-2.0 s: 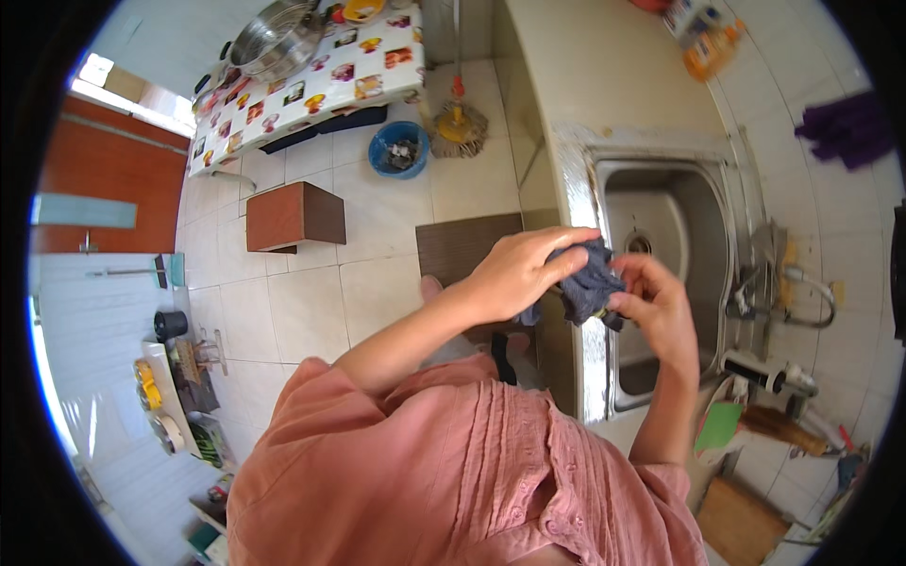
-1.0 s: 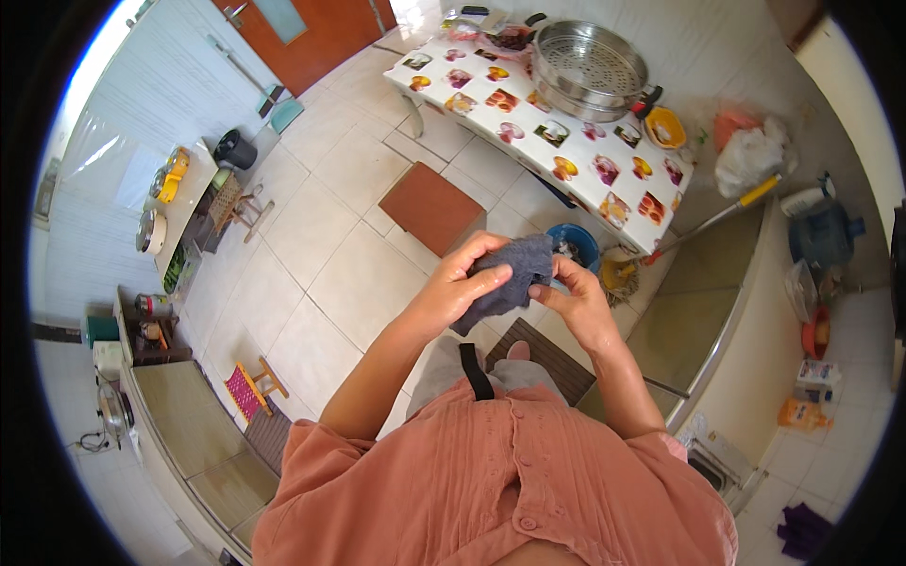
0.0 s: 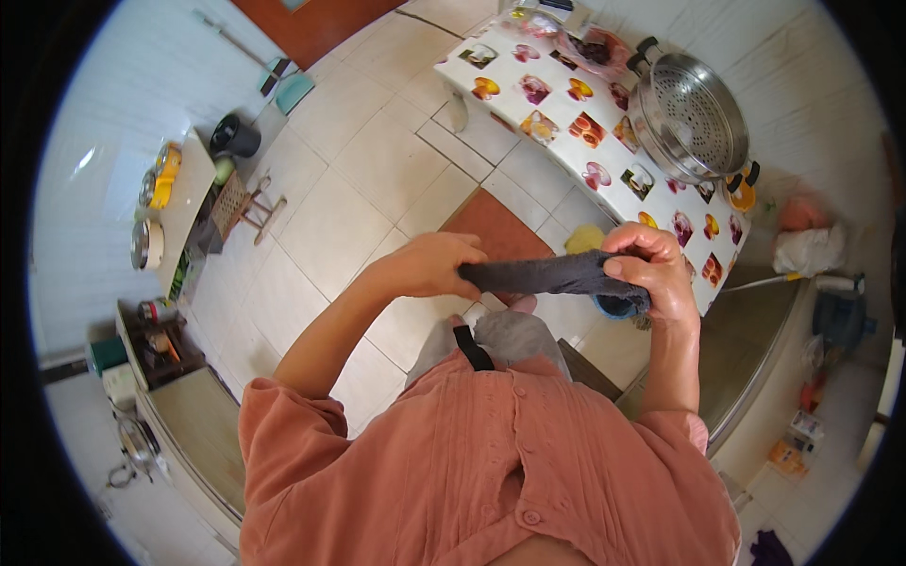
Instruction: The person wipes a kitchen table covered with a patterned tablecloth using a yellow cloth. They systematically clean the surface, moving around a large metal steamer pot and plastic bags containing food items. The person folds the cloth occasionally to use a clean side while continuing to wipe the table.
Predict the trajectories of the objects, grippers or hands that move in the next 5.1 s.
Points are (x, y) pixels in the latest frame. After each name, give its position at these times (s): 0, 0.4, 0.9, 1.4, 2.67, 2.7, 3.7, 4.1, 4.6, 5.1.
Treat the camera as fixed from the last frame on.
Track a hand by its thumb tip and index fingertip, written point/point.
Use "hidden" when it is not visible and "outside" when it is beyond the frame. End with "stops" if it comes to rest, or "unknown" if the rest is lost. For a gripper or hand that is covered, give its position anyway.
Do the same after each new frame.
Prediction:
yellow and dark grey cleaning cloth: (555, 276) (575, 141) (572, 110) (563, 119) (568, 118) (566, 115) (614, 123) (632, 198) (628, 190) (643, 212)
left hand: (479, 296)/(472, 272) (493, 124)/(493, 107) (498, 111)/(511, 94) (547, 134)/(554, 117) (442, 171)/(442, 168) (428, 184)/(427, 182) (536, 295)/(532, 289) (550, 295)/(552, 305) (561, 132)/(572, 115) (561, 131)/(572, 113)
right hand: (606, 266)/(605, 251) (658, 152)/(658, 146) (600, 189)/(604, 174) (572, 146)/(588, 131) (579, 132)/(593, 119) (575, 125)/(589, 113) (608, 116)/(621, 107) (624, 196)/(639, 193) (626, 194)/(636, 187) (641, 199)/(652, 195)

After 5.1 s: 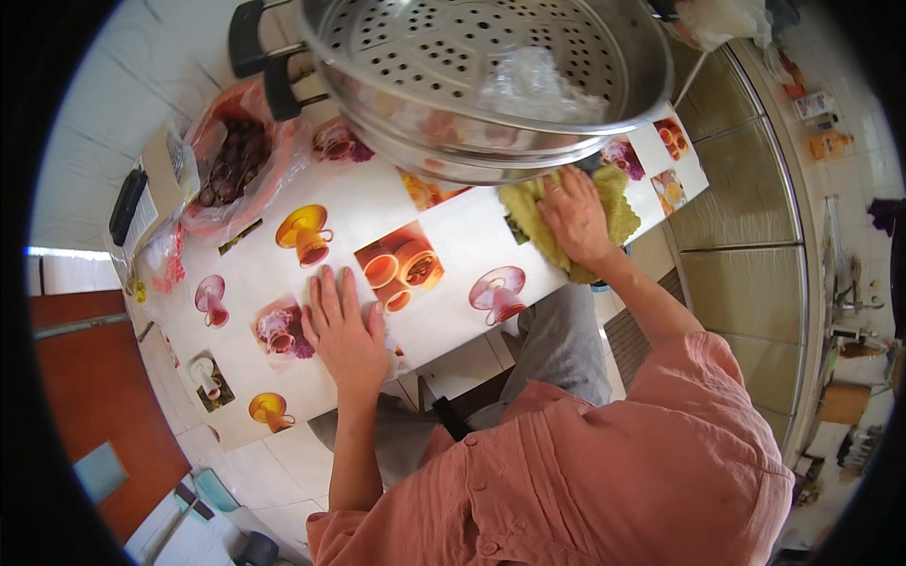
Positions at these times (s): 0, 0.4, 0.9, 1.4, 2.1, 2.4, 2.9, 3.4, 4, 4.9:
yellow and dark grey cleaning cloth: (569, 215) (609, 150) (632, 104) (593, 119) (604, 199) (650, 168) (446, 266) (391, 155) (362, 310) (234, 373)
left hand: (373, 306)/(344, 271) (356, 304)/(330, 270) (355, 309)/(329, 274) (348, 310)/(321, 277) (348, 302)/(323, 269) (355, 298)/(328, 268) (357, 294)/(331, 267) (336, 322)/(304, 297) (323, 308)/(304, 300) (230, 380)/(203, 371)
right hand: (544, 204)/(545, 179) (579, 144)/(583, 122) (606, 76)/(617, 66) (576, 114)/(575, 93) (610, 205)/(603, 190) (634, 177)/(642, 160) (413, 303)/(398, 269) (339, 154)/(354, 120) (353, 281)/(340, 255) (495, 225)/(489, 199)

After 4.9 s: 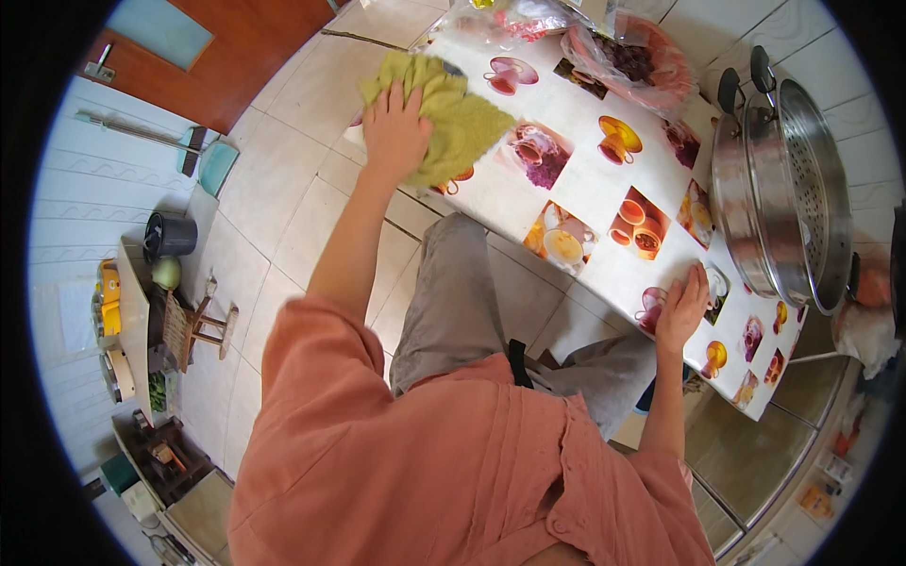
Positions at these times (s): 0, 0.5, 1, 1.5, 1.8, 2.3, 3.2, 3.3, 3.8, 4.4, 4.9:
yellow and dark grey cleaning cloth: (429, 120) (401, 115) (464, 146) (494, 129) (486, 98) (560, 148) (464, 119) (438, 115) (549, 195) (616, 241) (692, 293)
left hand: (421, 119)/(413, 88) (386, 103)/(377, 86) (523, 163)/(511, 115) (560, 159)/(552, 110) (543, 85)/(521, 50) (624, 181)/(622, 138) (487, 126)/(480, 89) (461, 118)/(451, 83) (596, 246)/(606, 204) (552, 150)/(550, 136) (542, 168)/(540, 132)
right hand: (678, 282)/(693, 266) (678, 281)/(693, 265) (681, 286)/(695, 269) (678, 285)/(693, 269) (676, 284)/(691, 268) (669, 287)/(690, 270) (679, 284)/(691, 270) (679, 284)/(691, 271) (686, 282)/(692, 270) (593, 238)/(612, 208) (689, 288)/(705, 272)

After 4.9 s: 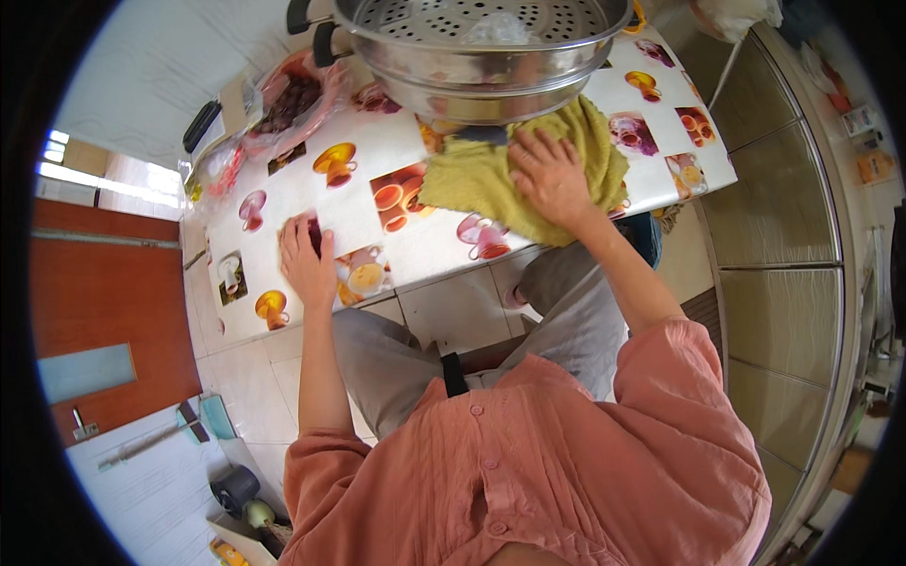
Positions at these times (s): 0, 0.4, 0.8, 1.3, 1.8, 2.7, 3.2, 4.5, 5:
yellow and dark grey cleaning cloth: (527, 173) (620, 128) (643, 95) (670, 127) (582, 174) (666, 140) (532, 186) (393, 162) (400, 212)
left hand: (329, 235)/(305, 217) (323, 240)/(301, 220) (315, 248)/(291, 229) (316, 245)/(293, 227) (320, 235)/(299, 217) (318, 238)/(296, 220) (323, 235)/(302, 218) (324, 232)/(306, 216) (349, 229)/(326, 210)
right hand: (518, 174)/(517, 145) (602, 110)/(605, 93) (640, 77)/(643, 62) (678, 124)/(689, 109) (530, 192)/(536, 158) (644, 112)/(654, 96) (486, 199)/(484, 163) (370, 180)/(366, 147) (435, 222)/(425, 205)

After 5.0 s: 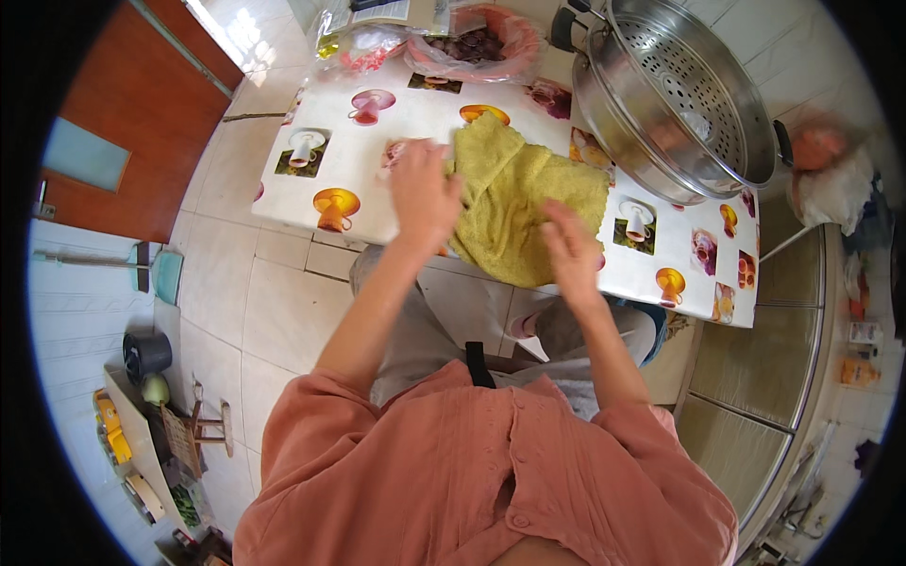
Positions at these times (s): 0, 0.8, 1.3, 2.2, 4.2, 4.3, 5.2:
yellow and dark grey cleaning cloth: (521, 201) (345, 144) (377, 192) (329, 185) (492, 202) (491, 201) (453, 205)
left hand: (463, 184)/(453, 154) (357, 137)/(333, 113) (428, 223)/(409, 182) (371, 183)/(354, 154) (559, 270)/(559, 262) (556, 267)/(558, 260) (441, 145)/(452, 114)
right hand: (546, 228)/(544, 209) (622, 230)/(630, 217) (614, 229)/(625, 216) (617, 227)/(625, 216) (612, 232)/(614, 216) (614, 226)/(617, 214) (493, 167)/(495, 149)

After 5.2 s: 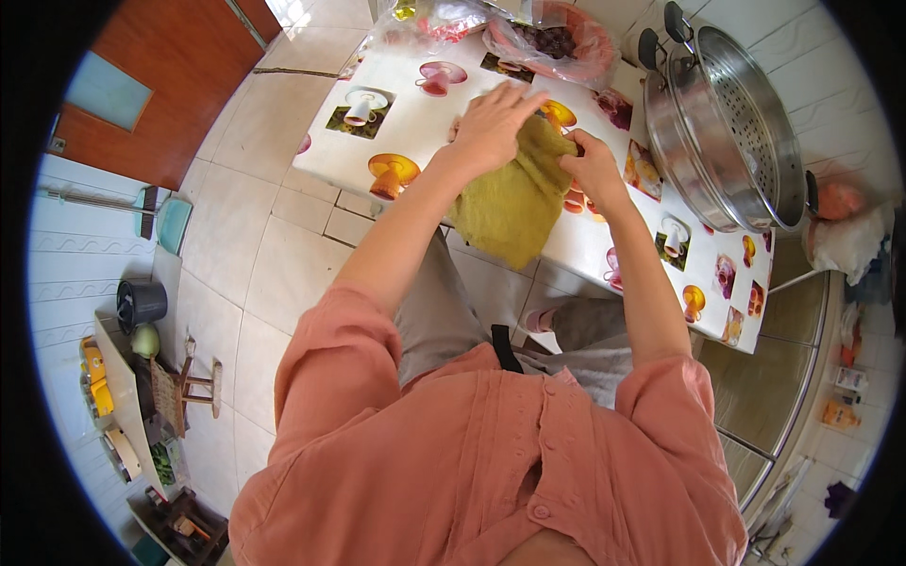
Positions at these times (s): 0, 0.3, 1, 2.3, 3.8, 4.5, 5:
yellow and dark grey cleaning cloth: (512, 191) (573, 148) (504, 185) (442, 122) (523, 187) (499, 204) (689, 287)
left hand: (512, 130)/(529, 102) (529, 88)/(538, 61) (468, 196)/(471, 172) (502, 121)/(488, 93) (363, 115)/(349, 100) (350, 111)/(340, 99) (354, 115)/(338, 98)
right hand: (558, 162)/(559, 145) (638, 131)/(636, 112) (569, 200)/(563, 177) (617, 235)/(633, 209) (491, 203)/(484, 169) (487, 235)/(459, 212) (678, 286)/(695, 270)

